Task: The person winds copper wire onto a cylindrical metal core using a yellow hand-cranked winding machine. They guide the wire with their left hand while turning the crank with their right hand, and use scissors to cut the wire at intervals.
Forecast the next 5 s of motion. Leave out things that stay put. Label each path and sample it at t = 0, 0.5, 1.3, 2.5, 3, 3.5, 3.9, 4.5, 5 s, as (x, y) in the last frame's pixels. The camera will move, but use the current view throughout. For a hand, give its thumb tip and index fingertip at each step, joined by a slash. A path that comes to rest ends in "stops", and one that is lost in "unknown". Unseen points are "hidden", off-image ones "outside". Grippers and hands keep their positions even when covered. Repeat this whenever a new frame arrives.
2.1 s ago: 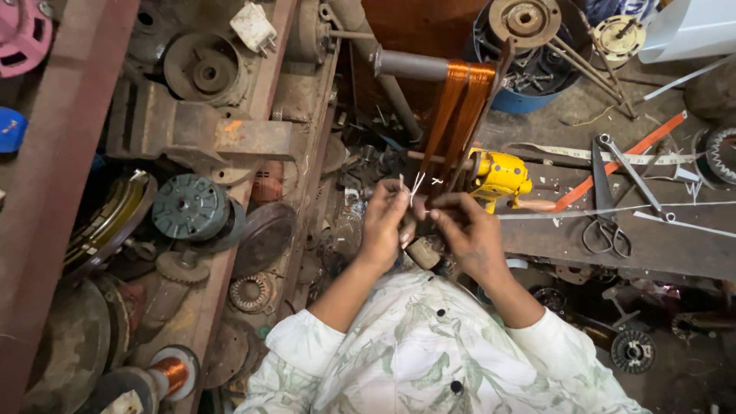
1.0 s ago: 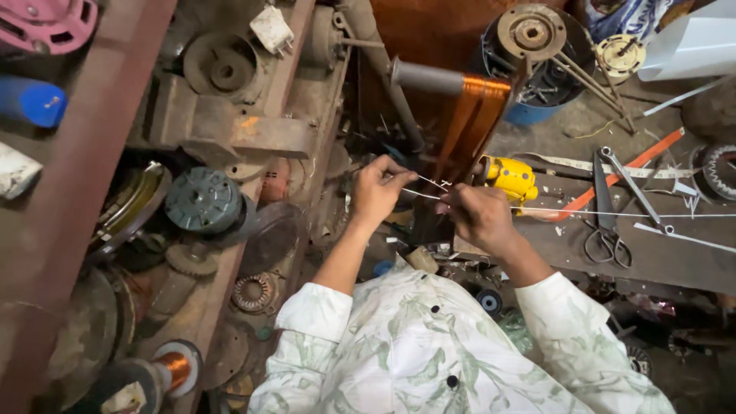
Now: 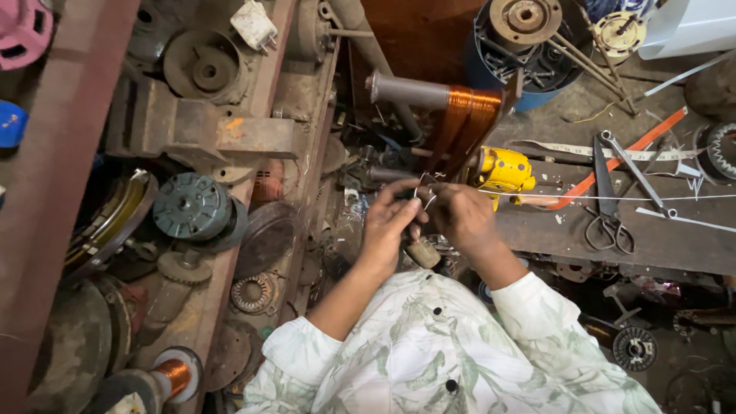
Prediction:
black metal scissors: (606, 207) (606, 207) (606, 207) (607, 204) (558, 288) (477, 266) (461, 257) (454, 242) (483, 263)
white tying string: (552, 197) (564, 196) (580, 212) (597, 192) (586, 193) (575, 196) (563, 198) (562, 197) (572, 196)
left hand: (419, 203)/(417, 184) (419, 195)/(422, 195) (401, 183)/(400, 179) (412, 180)/(411, 168) (406, 179)/(405, 176) (400, 180)/(400, 175) (402, 181)/(399, 176) (402, 181)/(398, 177) (455, 268)/(456, 256)
right hand: (430, 200)/(441, 197) (429, 201)/(440, 184) (516, 217)/(506, 197) (599, 237)/(618, 227) (548, 308)/(546, 303) (491, 296)/(470, 280) (472, 280)/(453, 269) (459, 260)/(440, 251) (464, 272)/(483, 231)

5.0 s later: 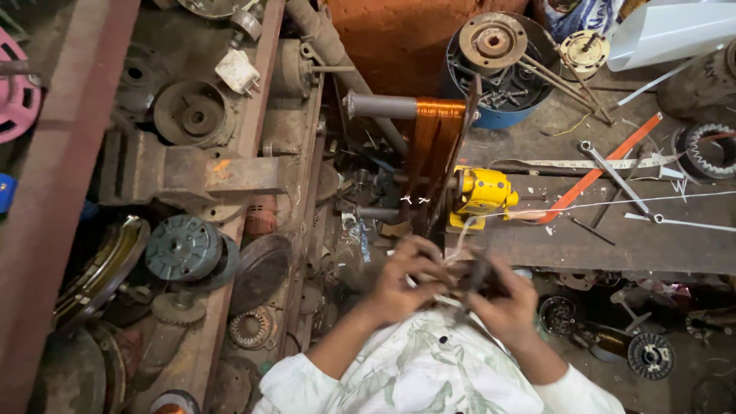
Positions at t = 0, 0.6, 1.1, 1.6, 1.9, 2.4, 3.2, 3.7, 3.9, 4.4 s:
black metal scissors: (474, 282) (700, 279) (605, 209) (590, 198) (589, 204) stops
metal winding former with copper coils: (428, 159) (428, 159) (428, 156) (429, 154) (429, 154) (433, 152) (427, 202) (433, 202) (435, 185) (425, 156)
left hand: (447, 289)/(446, 277) (432, 244)/(430, 233) (412, 233)/(414, 227) (370, 253)/(375, 241) (384, 210)/(383, 195) (399, 215)/(389, 199) (404, 247)/(394, 234) (427, 257)/(415, 242) (422, 232)/(411, 207) (415, 242)/(394, 227)
right hand: (457, 291)/(473, 249) (661, 278)/(693, 272) (594, 234)/(624, 223) (586, 220)/(610, 210) (443, 248)/(461, 229) (404, 222)/(443, 197) (486, 190)/(440, 175) (458, 173)/(420, 187) (510, 155)/(498, 151) (501, 239)/(524, 201)

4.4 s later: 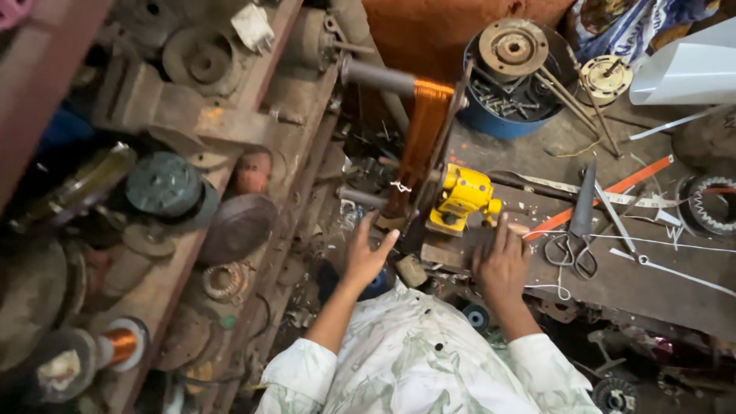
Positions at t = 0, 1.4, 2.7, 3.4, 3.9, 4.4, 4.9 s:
metal winding former with copper coils: (417, 149) (416, 189) (442, 148) (425, 160) (428, 151) (423, 152) (419, 163)
yellow winder crank with wooden handle: (500, 222) (498, 221) (523, 209) (545, 215) (514, 195) (530, 233) (508, 202)
left hand: (392, 233)/(375, 214) (344, 294)/(350, 298) (337, 304)/(345, 309) (346, 283)/(356, 286) (339, 299)/(348, 304) (344, 291)/(353, 294) (337, 296)/(346, 301)
right hand: (478, 248)/(507, 214) (490, 255)/(495, 205) (516, 176)/(530, 193) (590, 188)/(576, 202) (515, 170)/(524, 183) (565, 205)/(560, 221) (506, 193)/(512, 193)

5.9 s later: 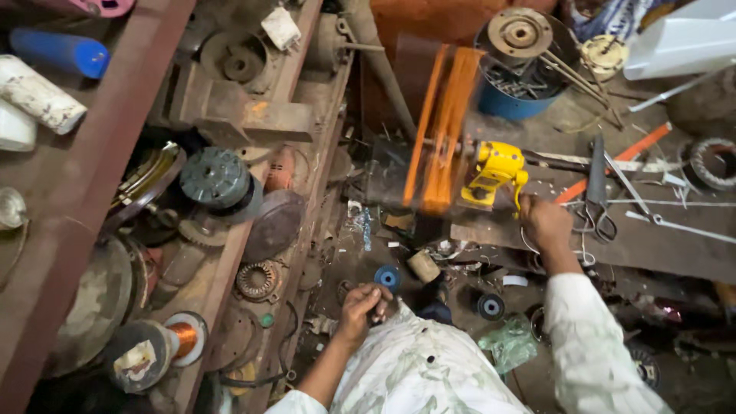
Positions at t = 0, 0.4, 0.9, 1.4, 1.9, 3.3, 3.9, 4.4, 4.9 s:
metal winding former with copper coils: (444, 132) (442, 141) (440, 152) (438, 155) (437, 152) (432, 149) (442, 144) (440, 140) (439, 149)
yellow winder crank with wooden handle: (519, 205) (558, 160) (526, 218) (531, 158) (557, 196) (519, 210) (529, 173) (568, 169) (519, 210)
left hand: (376, 291)/(388, 299) (381, 280)/(392, 289) (378, 285)/(389, 293) (380, 279)/(390, 288) (383, 275)/(393, 284) stops
right hand: (523, 198)/(527, 202) (594, 122)/(589, 136) (535, 208)/(539, 216) (539, 130)/(547, 139) (589, 167)/(589, 181) (524, 203)/(529, 211) (523, 155)/(534, 161) (600, 134)/(594, 149) (522, 205)/(526, 209)

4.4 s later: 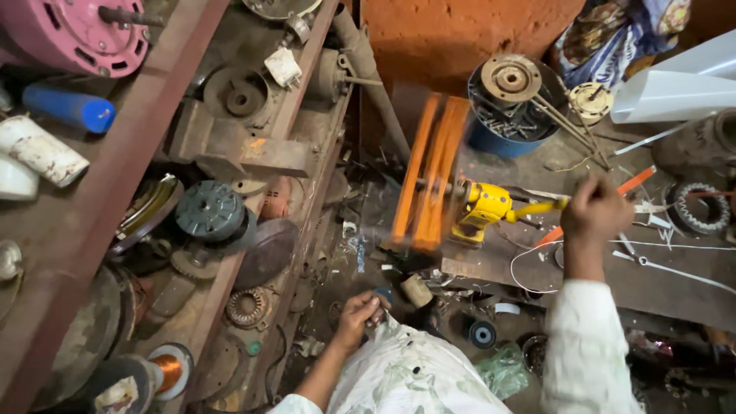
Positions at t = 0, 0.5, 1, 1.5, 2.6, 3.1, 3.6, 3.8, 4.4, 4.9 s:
yellow winder crank with wooden handle: (552, 206) (507, 243) (524, 187) (546, 232) (520, 188) (545, 230) (510, 218) (530, 241) (509, 218) (540, 187)
right hand: (581, 175)/(576, 187) (509, 237)/(514, 241) (536, 156)/(544, 167) (571, 206)/(573, 225) (530, 156)/(540, 168) (566, 203)/(569, 218) (508, 217)/(514, 220) (546, 223)/(547, 234) (507, 213)/(514, 216) (573, 154)/(570, 167)

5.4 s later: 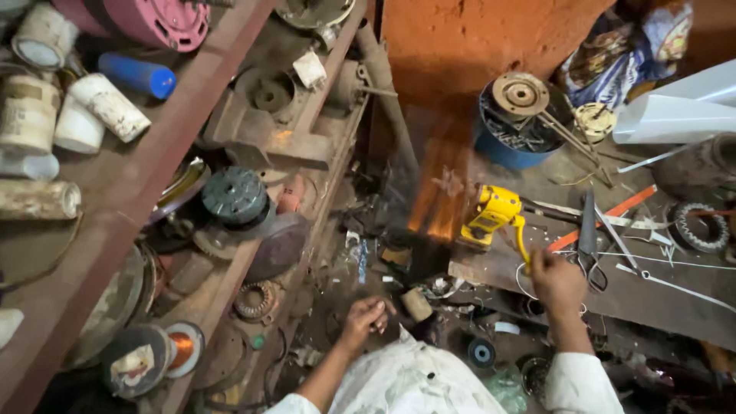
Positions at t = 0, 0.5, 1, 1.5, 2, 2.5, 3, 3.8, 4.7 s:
white tying string: (552, 253) (552, 253) (552, 253) (552, 253) (552, 253) (552, 253) (552, 253) (552, 253) (612, 230)
metal winding former with copper coils: (443, 184) (445, 182) (431, 216) (447, 183) (438, 197) (449, 176) (447, 171) (439, 173) (441, 171)
yellow winder crank with wooden handle: (524, 253) (541, 193) (510, 256) (513, 244) (517, 264) stops
left hand: (381, 303)/(391, 312) (385, 296)/(394, 306) (394, 280)/(394, 294) (390, 270)/(400, 279) (382, 289)/(388, 297) (394, 303)/(400, 304) (386, 215)/(386, 199) (414, 199)/(420, 196) (416, 197)/(424, 201)
right hand: (535, 244)/(539, 256) (559, 167)/(561, 180) (532, 233)/(537, 250) (512, 252)/(519, 253) (426, 290)/(427, 281) (405, 249)/(409, 238) (415, 255)/(410, 254) (404, 240)/(409, 237) (606, 263)/(609, 260)

